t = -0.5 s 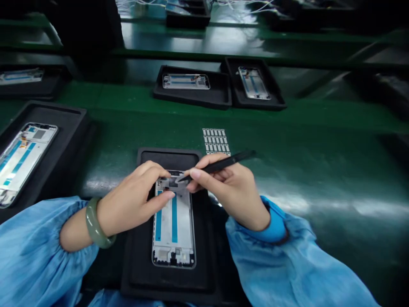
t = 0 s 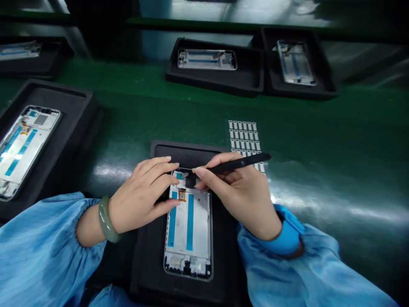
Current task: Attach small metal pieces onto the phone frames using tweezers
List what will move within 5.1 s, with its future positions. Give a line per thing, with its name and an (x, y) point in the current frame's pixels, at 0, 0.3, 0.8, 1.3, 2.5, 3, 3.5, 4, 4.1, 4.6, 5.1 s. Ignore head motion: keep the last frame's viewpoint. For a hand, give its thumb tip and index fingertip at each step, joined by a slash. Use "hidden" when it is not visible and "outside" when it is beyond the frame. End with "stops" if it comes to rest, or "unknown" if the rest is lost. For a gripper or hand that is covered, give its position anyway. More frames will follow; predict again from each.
black tweezers: (230, 165) (228, 165) (226, 164) (226, 163) (232, 163) (231, 164) (232, 167) (231, 176) (231, 178) (225, 184) (231, 169)
right hand: (197, 169)/(208, 166) (195, 169)/(207, 166) (194, 168)/(204, 166) (193, 170)/(203, 165) (198, 165)/(203, 160) (198, 167)/(202, 163) (198, 167)/(203, 163) (196, 173)/(198, 168) (195, 175)/(196, 170) (193, 178)/(191, 175) (196, 169)/(201, 163)

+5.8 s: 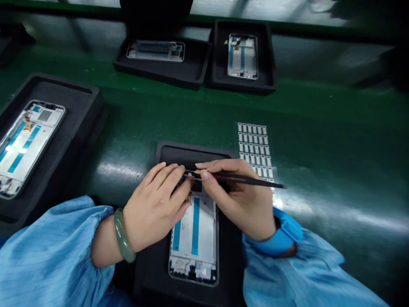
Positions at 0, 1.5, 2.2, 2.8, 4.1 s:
left hand: (190, 199)/(193, 179) (189, 198)/(193, 178) (189, 198)/(189, 178) (191, 197)/(190, 178) (189, 170)/(185, 171)

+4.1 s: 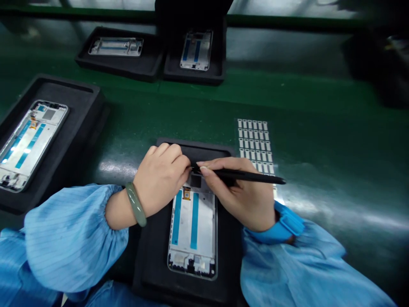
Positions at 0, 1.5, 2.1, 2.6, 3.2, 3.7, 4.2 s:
black tweezers: (239, 175) (233, 164) (294, 171) (291, 123) (290, 96) outside (396, 208)
black tray with phone frame: (192, 222) (192, 222) (192, 222) (192, 222) (301, 49) stops
black tray with phone frame: (196, 51) (196, 51) (196, 51) (196, 51) (163, 45) (164, 56) (187, 186)
left hand: (188, 166)/(185, 168) (185, 177)/(184, 168) (186, 175)/(183, 168) (145, 126)/(153, 121) (162, 85)/(166, 70) (172, 91)/(172, 83) (198, 244)/(200, 243)
right hand: (202, 171)/(205, 165) (201, 164)/(204, 159) (242, 162)/(234, 159) (257, 197)/(224, 195) (285, 94)/(286, 84) (390, 174)/(351, 165) (336, 188)/(330, 183)

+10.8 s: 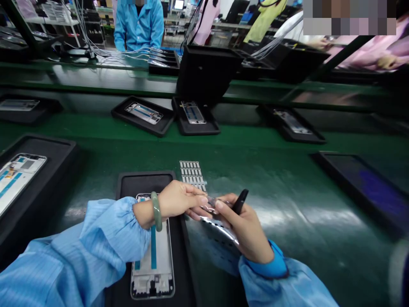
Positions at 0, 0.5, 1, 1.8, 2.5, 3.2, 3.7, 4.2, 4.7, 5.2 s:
black tweezers: (239, 204) (247, 205) (248, 205) (246, 208) (242, 209) (240, 207) (243, 207) (244, 210) (234, 214) (236, 212)
clear sheet of small metal pieces: (199, 189) (206, 189) (208, 188) (203, 189) (203, 188) (203, 191) (205, 191) (201, 193) (210, 198) (210, 199)
left hand: (216, 200)/(210, 199) (221, 200)/(214, 199) (220, 197)/(214, 197) (216, 191)/(210, 203) (212, 186)/(208, 199) (212, 203)/(214, 192) (219, 201)/(213, 200) (222, 209)/(214, 184) (215, 204)/(207, 214) (220, 217)/(214, 208)
right hand: (215, 200)/(217, 205) (218, 202)/(220, 204) (219, 200)/(219, 204) (216, 206)/(212, 203) (214, 208)/(211, 200) (215, 205)/(214, 194) (219, 206)/(218, 208) (218, 206)/(217, 207) (210, 214)/(211, 214) (212, 214)/(215, 221)

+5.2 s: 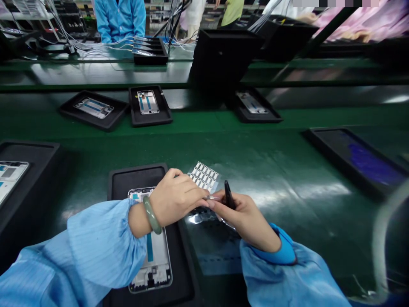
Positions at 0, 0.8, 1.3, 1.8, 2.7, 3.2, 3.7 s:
black tweezers: (229, 197) (228, 199) (227, 203) (230, 201) hidden hidden (239, 192)
clear sheet of small metal pieces: (203, 187) (204, 188) (206, 187) (204, 187) hidden hidden (193, 177)
left hand: (212, 203)/(207, 195) (209, 199)/(206, 197) (206, 196)/(200, 199) (209, 201)/(206, 196) unknown

